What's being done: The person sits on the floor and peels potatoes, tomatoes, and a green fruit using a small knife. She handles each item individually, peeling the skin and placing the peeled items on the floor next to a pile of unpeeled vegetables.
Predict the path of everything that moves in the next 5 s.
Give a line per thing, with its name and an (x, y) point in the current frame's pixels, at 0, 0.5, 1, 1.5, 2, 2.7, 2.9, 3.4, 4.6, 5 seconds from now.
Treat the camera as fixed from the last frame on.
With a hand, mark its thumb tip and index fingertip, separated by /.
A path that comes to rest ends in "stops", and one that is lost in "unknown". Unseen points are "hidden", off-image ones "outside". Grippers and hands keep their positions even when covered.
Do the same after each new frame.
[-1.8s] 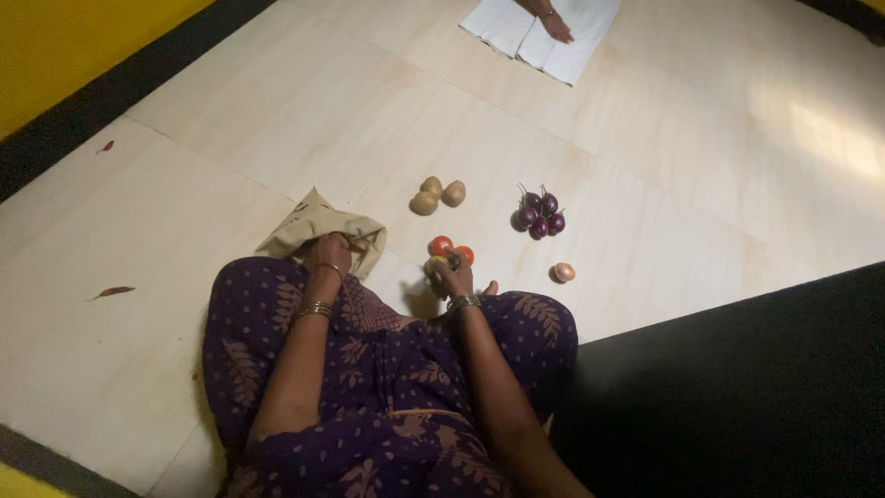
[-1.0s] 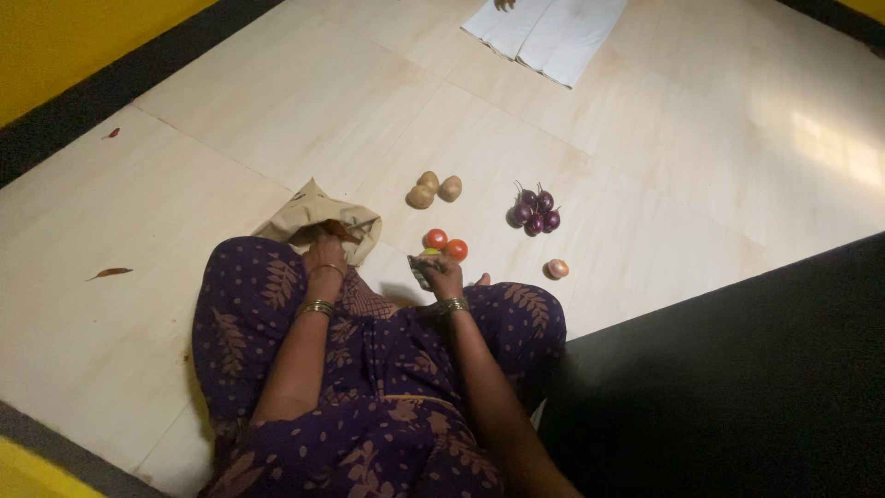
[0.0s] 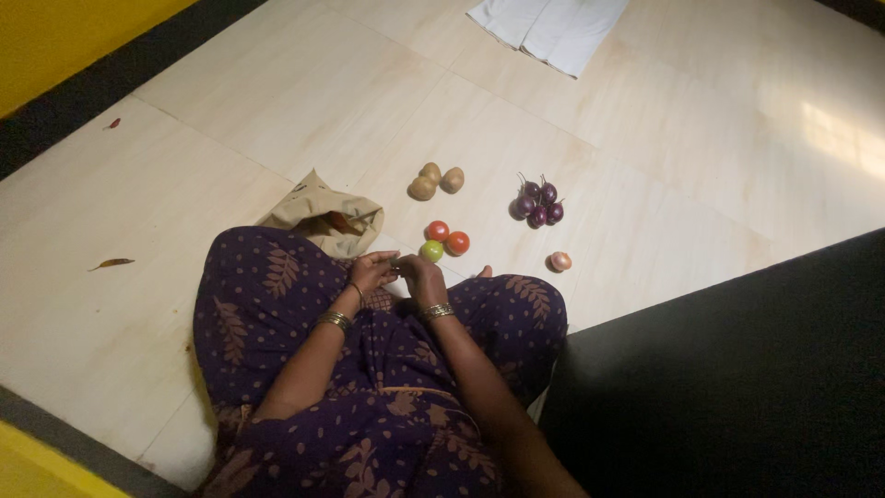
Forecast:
small green checked cloth: (398, 264) (402, 266) (403, 264) (408, 261) (399, 269) (402, 269) (403, 269) (404, 272) (402, 280) (405, 281)
left hand: (395, 260)/(401, 252) (396, 264)/(402, 253) (401, 263)/(406, 257) (404, 267)/(406, 257) (401, 270)/(407, 254) (401, 260)/(404, 255) (406, 254)/(407, 251) (368, 228)/(368, 222) (335, 244)/(318, 231) (329, 236)/(312, 223)

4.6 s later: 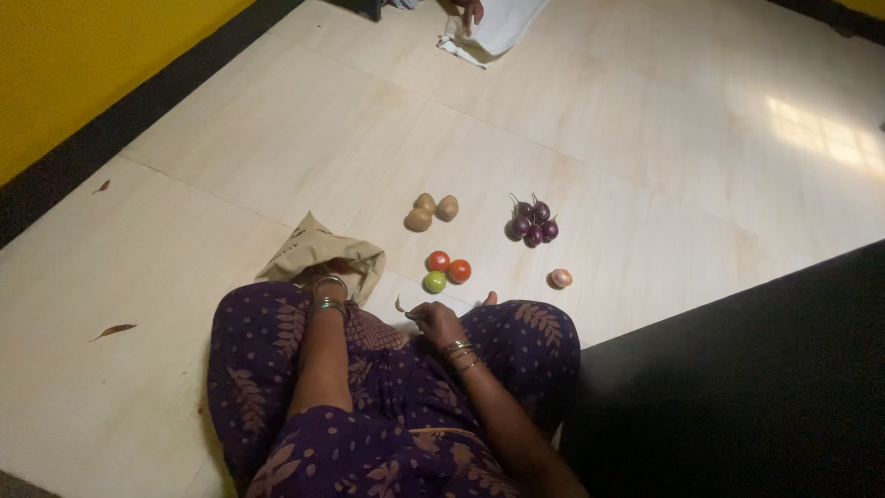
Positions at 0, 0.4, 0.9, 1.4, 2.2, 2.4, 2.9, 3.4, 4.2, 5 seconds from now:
small green checked cloth: (415, 317) (417, 317) (411, 307) (407, 300) (415, 305) (413, 304) (412, 308) (412, 303) stops
left hand: (343, 286)/(324, 275) (335, 278)/(316, 266) (348, 270)/(347, 267) (404, 299)/(403, 291) (410, 305)/(410, 289) (410, 304)/(410, 291) (414, 309)/(412, 289) (411, 310)/(413, 294) stops
right hand: (417, 321)/(415, 312) (417, 320)/(417, 314) (417, 312)/(412, 301) (413, 303)/(410, 293) (417, 310)/(413, 300) (419, 310)/(414, 299) (416, 313)/(412, 304) (420, 307)/(414, 300) stops

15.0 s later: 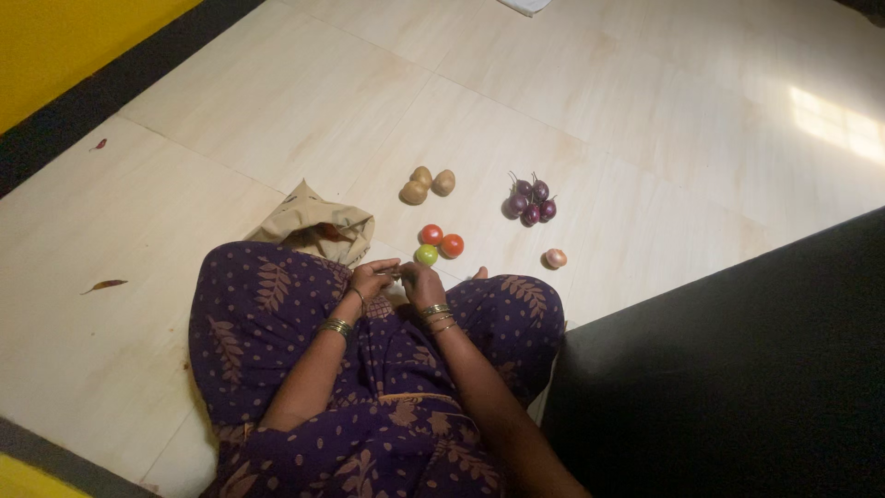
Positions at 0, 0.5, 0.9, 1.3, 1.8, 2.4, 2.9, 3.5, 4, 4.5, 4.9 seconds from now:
small green checked cloth: (396, 273) (396, 272) (398, 280) (397, 288) (393, 290) (394, 289) (392, 288) (388, 289) (404, 263) (389, 272) (390, 279)
orange-red tomato: hidden hidden hidden hidden hidden hidden hidden hidden (371, 259) (383, 279) (383, 283)
left hand: (394, 278)/(401, 259) (394, 264)/(399, 258) (395, 256)/(391, 250) (403, 269)/(402, 266) (323, 243)/(316, 239) (329, 260)/(304, 238) (316, 229)/(299, 220) (313, 252)/(297, 241) (381, 255)/(379, 252) (378, 267)/(388, 260) (380, 267)/(390, 264)
right hand: (405, 277)/(402, 269) (405, 275)/(401, 269) (403, 282)/(398, 279) (401, 286)/(400, 288) (395, 290)/(395, 289) (394, 288)/(395, 290) (393, 289)/(393, 289) (389, 291)/(390, 290) (411, 264)/(411, 252) (401, 280)/(389, 270) (402, 284)/(391, 276)

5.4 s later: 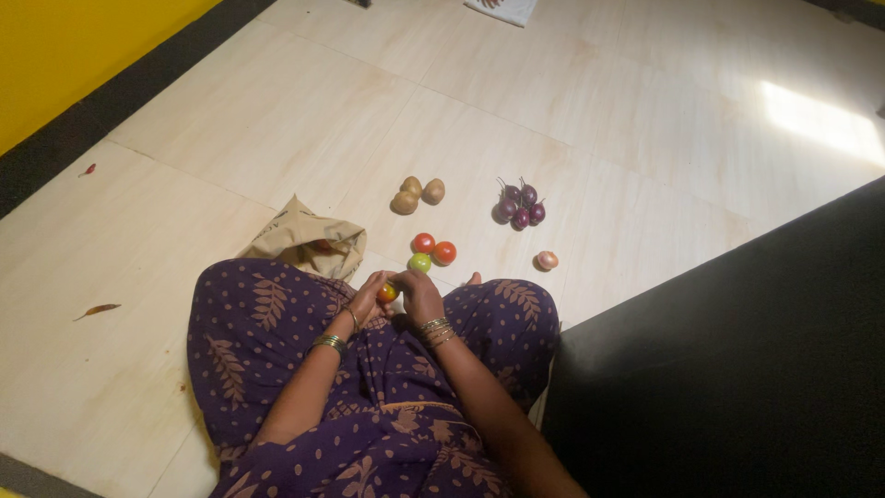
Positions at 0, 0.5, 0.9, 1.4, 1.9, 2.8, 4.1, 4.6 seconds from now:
left hand: (383, 272)/(394, 275) (371, 266)/(385, 277) (379, 270)/(389, 276) (377, 269)/(389, 278) (369, 265)/(383, 271) (380, 270)/(390, 275) (396, 299)/(395, 273) (391, 293)/(382, 268)

